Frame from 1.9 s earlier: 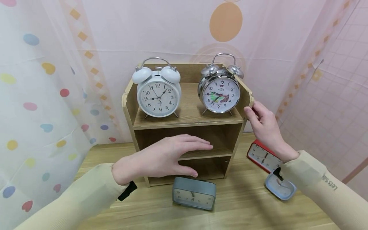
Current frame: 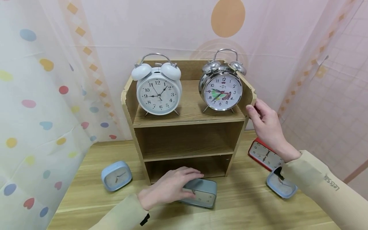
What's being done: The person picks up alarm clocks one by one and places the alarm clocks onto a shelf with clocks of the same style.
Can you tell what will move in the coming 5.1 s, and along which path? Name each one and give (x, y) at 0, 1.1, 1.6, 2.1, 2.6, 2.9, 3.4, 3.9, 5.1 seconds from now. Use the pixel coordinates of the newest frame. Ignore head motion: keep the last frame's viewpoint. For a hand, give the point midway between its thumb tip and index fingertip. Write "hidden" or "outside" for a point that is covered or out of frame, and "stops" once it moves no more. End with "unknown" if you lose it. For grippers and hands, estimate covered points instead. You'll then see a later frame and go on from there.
gray-blue rectangular alarm clock: (195, 193) (196, 193) (196, 192) (196, 192) (198, 193) (197, 192) (195, 190) (192, 183) (176, 149)
left hand: (191, 185) (193, 185) (193, 186) (194, 187) (195, 187) (194, 186) (191, 186) (188, 178) (173, 147)

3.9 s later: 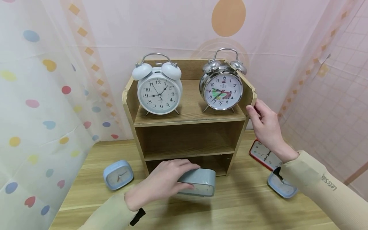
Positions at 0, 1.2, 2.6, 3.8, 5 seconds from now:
gray-blue rectangular alarm clock: (192, 181) (176, 148) (174, 142) (172, 140) (169, 140)
left hand: (188, 177) (173, 146) (171, 136) (170, 134) (165, 133)

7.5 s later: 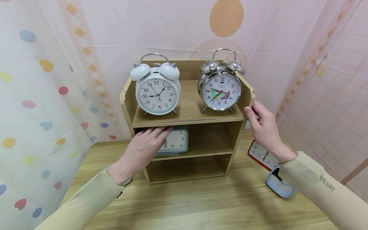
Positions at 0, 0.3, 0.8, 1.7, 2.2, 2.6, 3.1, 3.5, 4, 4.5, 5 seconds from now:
left hand: (161, 133) (160, 133) (160, 136) (154, 142) (144, 142) (127, 130) (113, 110) (118, 107) (122, 107) stops
right hand: (235, 108) (235, 108) (234, 108) (237, 102) (245, 102) (249, 105) (250, 114) (251, 119) (254, 126) (255, 131) (256, 138)

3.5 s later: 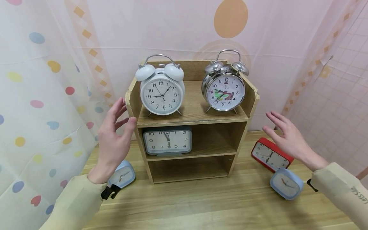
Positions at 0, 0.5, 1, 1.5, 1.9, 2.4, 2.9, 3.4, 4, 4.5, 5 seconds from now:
red rectangular alarm clock: (271, 156) (271, 156) (271, 156) (271, 156) (271, 156) (271, 156) (270, 155) (270, 156) (272, 150) (270, 146) (269, 146)
right hand: (255, 120) (258, 127) (259, 132) (260, 139) (262, 143) (264, 146) (263, 148) (263, 149) (264, 143) (261, 139) (259, 141)

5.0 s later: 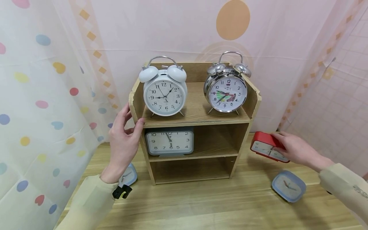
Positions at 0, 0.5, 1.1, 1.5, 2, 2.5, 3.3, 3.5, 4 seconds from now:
red rectangular alarm clock: (271, 147) (273, 150) (270, 157) (266, 162) (259, 167) (247, 167) (232, 158) (230, 156) (223, 148)
right hand: (261, 142) (263, 144) (261, 153) (258, 157) (251, 163) (240, 163) (228, 153) (225, 151) (220, 145)

